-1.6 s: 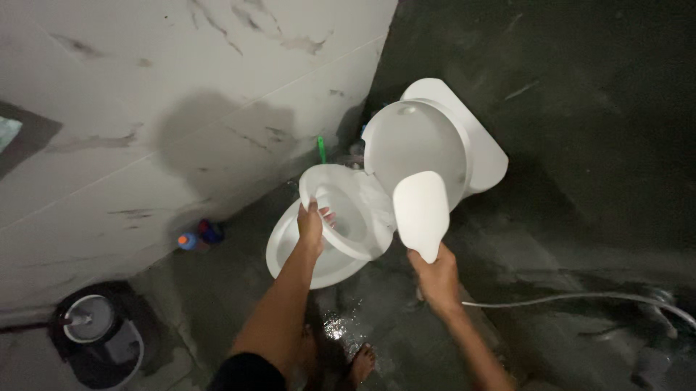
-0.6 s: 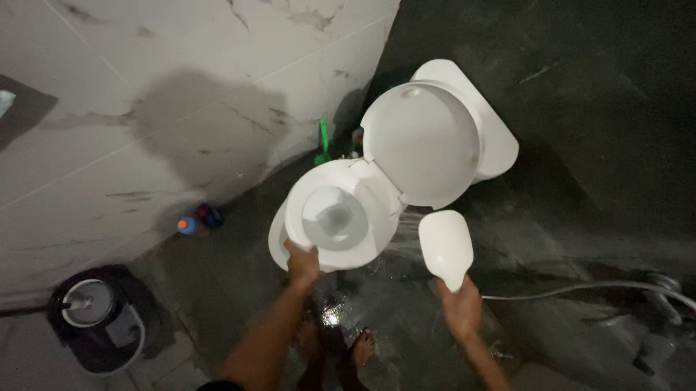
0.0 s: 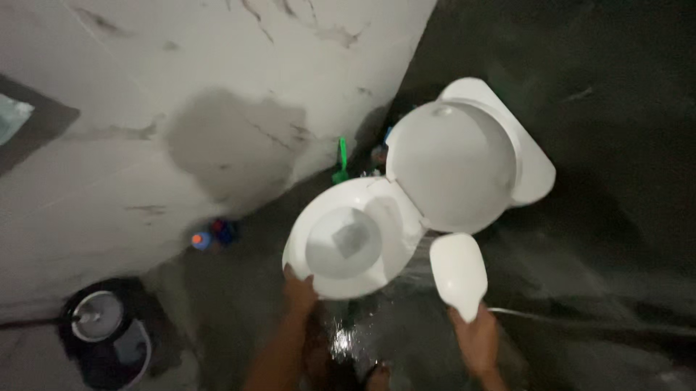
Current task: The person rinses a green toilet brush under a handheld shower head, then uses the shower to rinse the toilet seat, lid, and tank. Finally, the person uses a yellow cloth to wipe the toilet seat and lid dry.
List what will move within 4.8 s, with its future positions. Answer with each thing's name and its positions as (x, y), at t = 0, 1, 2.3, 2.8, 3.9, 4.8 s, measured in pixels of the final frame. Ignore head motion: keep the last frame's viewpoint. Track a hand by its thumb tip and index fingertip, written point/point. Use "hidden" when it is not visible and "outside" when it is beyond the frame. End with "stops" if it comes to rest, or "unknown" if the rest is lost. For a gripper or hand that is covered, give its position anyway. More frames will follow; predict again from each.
white handheld shower head: (459, 273) (407, 240) (449, 267) (477, 260) (379, 272) (489, 210)
left hand: (309, 276)/(282, 263) (327, 219)/(340, 216) (309, 269)/(299, 273) (395, 232)/(406, 233) (286, 282)/(290, 285) (289, 249)/(300, 249)
right hand: (450, 309)/(456, 306) (403, 277)/(406, 268) (438, 296)/(444, 287) (468, 296)/(475, 291) (385, 309)/(388, 293) (457, 242)/(463, 241)

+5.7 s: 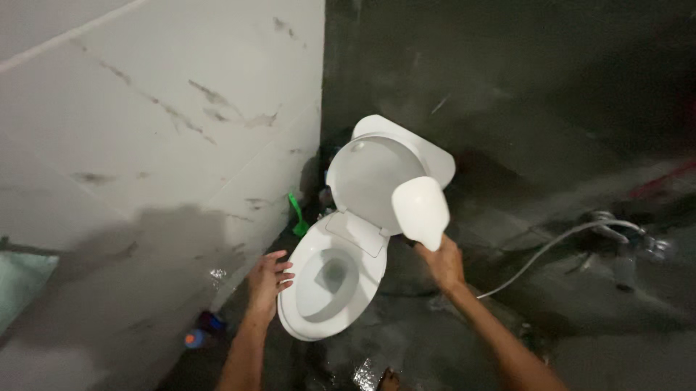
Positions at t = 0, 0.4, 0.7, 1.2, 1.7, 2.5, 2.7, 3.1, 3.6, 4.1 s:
white handheld shower head: (421, 211) (431, 221) (442, 240) (475, 228) (447, 216) (439, 201) (463, 191) (491, 164) (419, 185) (344, 242)
white toilet lid: (374, 181) (374, 181) (374, 181) (374, 181) (374, 181) (374, 181) (374, 181) (371, 179) (352, 212) (318, 252)
left hand: (273, 257)/(285, 255) (268, 257)/(280, 257) (278, 256)/(289, 255) (281, 261)/(291, 260) (279, 256)/(290, 254) (339, 210)/(344, 211) (386, 178)/(383, 183) (396, 149)/(382, 156) (349, 203)/(328, 212) (295, 269)/(286, 271)
right hand: (419, 244)/(427, 232) (430, 253)/(437, 243) (444, 273)/(449, 263) (466, 263)/(470, 255) (440, 250)/(446, 238) (448, 234)/(447, 225) (469, 218)/(466, 210) (490, 194)/(492, 199) (434, 213)/(429, 206) (365, 266)/(363, 260)

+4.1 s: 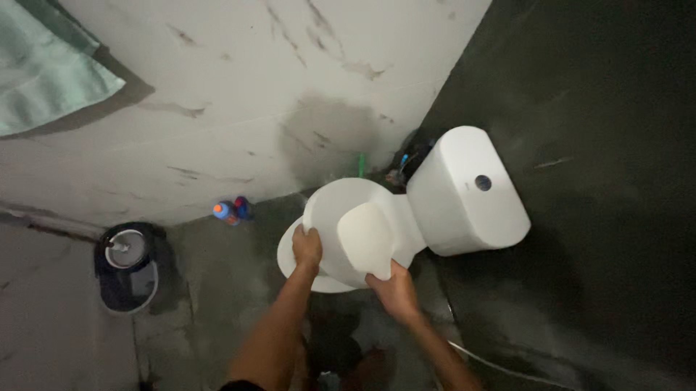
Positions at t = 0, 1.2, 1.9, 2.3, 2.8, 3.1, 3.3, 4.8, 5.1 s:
white handheld shower head: (367, 239) (390, 191) (449, 299) (466, 298) (420, 225) (399, 177) (408, 185) (475, 263) (529, 256)
white toilet lid: (346, 226) (370, 230) (400, 218) (396, 222) (383, 204) (382, 225) (377, 225) (344, 244) (340, 242)
left hand: (313, 228)/(307, 223) (340, 220)/(336, 213) (397, 208)/(391, 200) (385, 217)/(382, 199) (378, 210)/(377, 205) (370, 203)/(357, 199) (359, 206)/(341, 200) (308, 263)/(303, 258) (327, 261)/(332, 258)
right hand: (368, 275)/(372, 268) (386, 230)/(391, 227) (430, 323)/(435, 326) (443, 320)/(449, 320) (414, 261)/(420, 249) (400, 217)/(408, 208) (404, 216)/(415, 208) (447, 281)/(453, 285) (488, 274)/(491, 277)

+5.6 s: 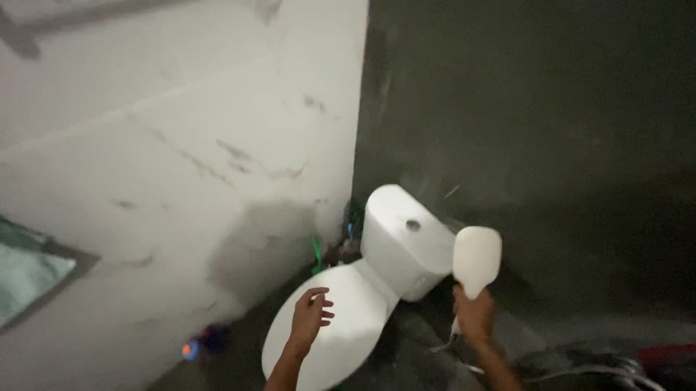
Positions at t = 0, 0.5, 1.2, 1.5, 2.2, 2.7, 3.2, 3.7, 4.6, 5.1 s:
white handheld shower head: (476, 258) (480, 238) (513, 314) (535, 357) (439, 328) (389, 247) (352, 221) (384, 266) outside outside
left hand: (320, 294)/(327, 291) (323, 252)/(330, 248) (337, 261)/(344, 257) (325, 263)/(334, 263) (259, 271)/(273, 271) (255, 278)/(268, 275) (240, 290)/(252, 288) (247, 303)/(260, 303) (294, 350)/(304, 352) outside
right hand: (454, 289)/(457, 290) (466, 269)/(467, 265) (497, 339)/(496, 343) (504, 373)/(502, 371) (422, 360)/(439, 353) (388, 281)/(406, 272) (349, 251)/(364, 247) (383, 298)/(388, 307) outside outside

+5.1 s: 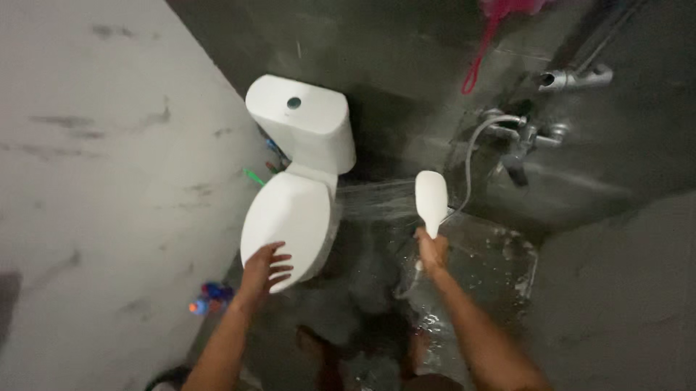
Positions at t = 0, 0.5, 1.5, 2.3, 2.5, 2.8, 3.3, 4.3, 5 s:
white handheld shower head: (432, 201) (450, 205) (372, 283) (249, 375) (241, 369) (242, 363) (202, 343) (155, 247) (151, 219)
left hand: (272, 244)/(285, 244) (287, 266)/(299, 261) (222, 371)/(235, 357) outside (218, 390)/(225, 383) outside/(205, 386) (152, 376)/(159, 367) (121, 279)/(132, 274) (128, 252)/(139, 248)
right hand: (419, 232)/(420, 241) (433, 235)/(434, 241) (371, 318)/(376, 324) (274, 380)/(274, 355) (267, 371)/(265, 349) (268, 352)/(256, 342) (223, 330)/(217, 319) (176, 249)/(178, 237) (172, 217)/(176, 211)

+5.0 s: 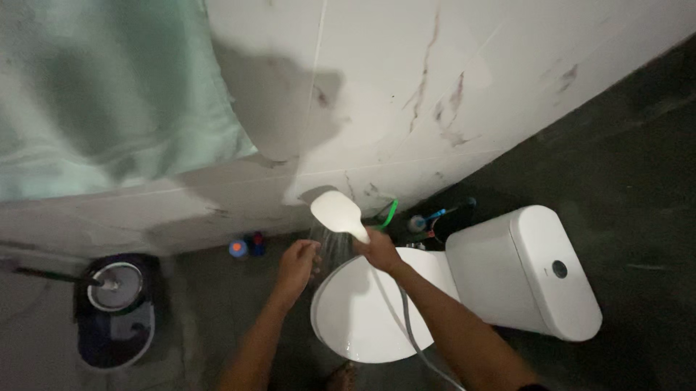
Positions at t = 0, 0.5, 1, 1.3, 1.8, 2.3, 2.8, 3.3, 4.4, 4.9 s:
white handheld shower head: (338, 213) (354, 200) (435, 193) (449, 199) (444, 198) (370, 219) (340, 274) (432, 339) outside outside
left hand: (313, 246)/(319, 246) (309, 247)/(314, 248) (302, 254)/(308, 255) (300, 260)/(306, 261) (296, 267)/(303, 268) (297, 265)/(305, 266) (292, 279)/(300, 279) (305, 291)/(310, 293) outside outside
right hand: (356, 241)/(360, 233) (367, 227)/(372, 220) (430, 223)/(436, 224) (444, 226)/(455, 225) (443, 220)/(450, 222) (382, 250)/(388, 241) (355, 309)/(361, 298) (411, 371)/(412, 375) outside outside

